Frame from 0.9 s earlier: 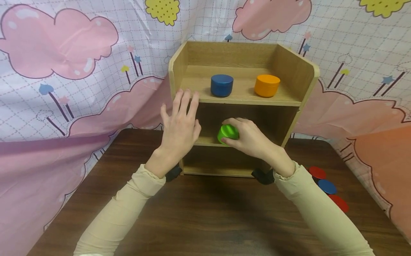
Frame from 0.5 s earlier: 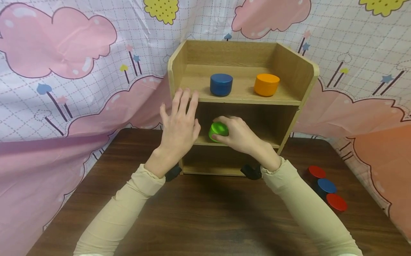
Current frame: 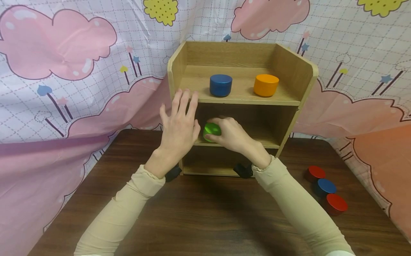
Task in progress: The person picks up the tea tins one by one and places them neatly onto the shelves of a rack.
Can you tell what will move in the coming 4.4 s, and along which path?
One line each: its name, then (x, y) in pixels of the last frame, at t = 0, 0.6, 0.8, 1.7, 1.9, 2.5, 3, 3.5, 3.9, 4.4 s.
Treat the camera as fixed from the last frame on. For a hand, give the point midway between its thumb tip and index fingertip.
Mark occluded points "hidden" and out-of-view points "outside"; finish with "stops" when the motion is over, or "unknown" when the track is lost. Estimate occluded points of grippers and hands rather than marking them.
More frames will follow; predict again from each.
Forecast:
right hand: (209, 130) (208, 130) (207, 130) (221, 131) (226, 135) (246, 148) (278, 151) (307, 156) (311, 164) (310, 170)

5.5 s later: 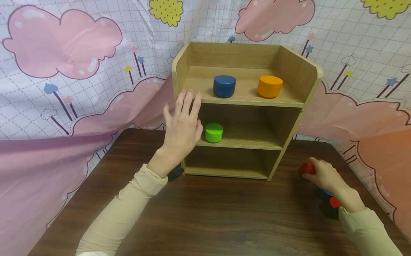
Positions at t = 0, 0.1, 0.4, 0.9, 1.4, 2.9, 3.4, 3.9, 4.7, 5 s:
red tea tin: (308, 170) (307, 170) (301, 168) (296, 163) (284, 157) (260, 134) (258, 135) stops
right hand: (304, 168) (303, 167) (298, 165) (291, 161) (280, 155) (257, 131) (256, 131) (257, 131) (275, 142) (296, 147)

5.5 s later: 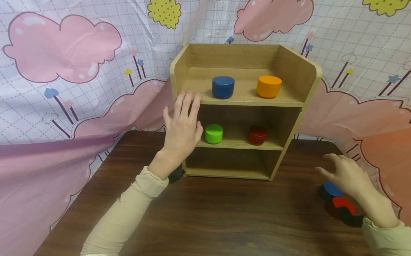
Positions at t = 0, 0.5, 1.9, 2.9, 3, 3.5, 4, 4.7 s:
blue tea tin: (330, 191) (328, 189) (322, 182) (298, 177) (296, 177) (285, 176) (274, 175) (254, 168)
right hand: (318, 162) (321, 183) (319, 177) (293, 172) (291, 172) (280, 173) (270, 172) (250, 166)

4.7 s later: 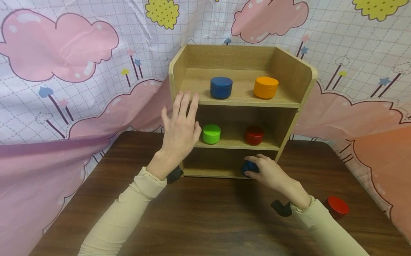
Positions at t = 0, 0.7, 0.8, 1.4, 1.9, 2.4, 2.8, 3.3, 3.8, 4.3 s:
blue tea tin: (251, 169) (229, 165) (226, 165) (216, 166) (211, 166) stops
right hand: (247, 166) (226, 163) (224, 162) (214, 163) (210, 164) (208, 164) (208, 164) (219, 165) (240, 174) (275, 177)

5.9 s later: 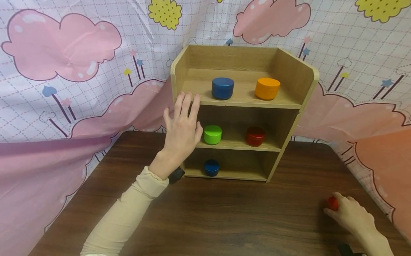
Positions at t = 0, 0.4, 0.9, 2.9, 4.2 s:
red tea tin: (334, 204) (323, 197) (309, 191) (258, 172) (244, 167)
right hand: (326, 199) (316, 192) (303, 187) (254, 169) (242, 165)

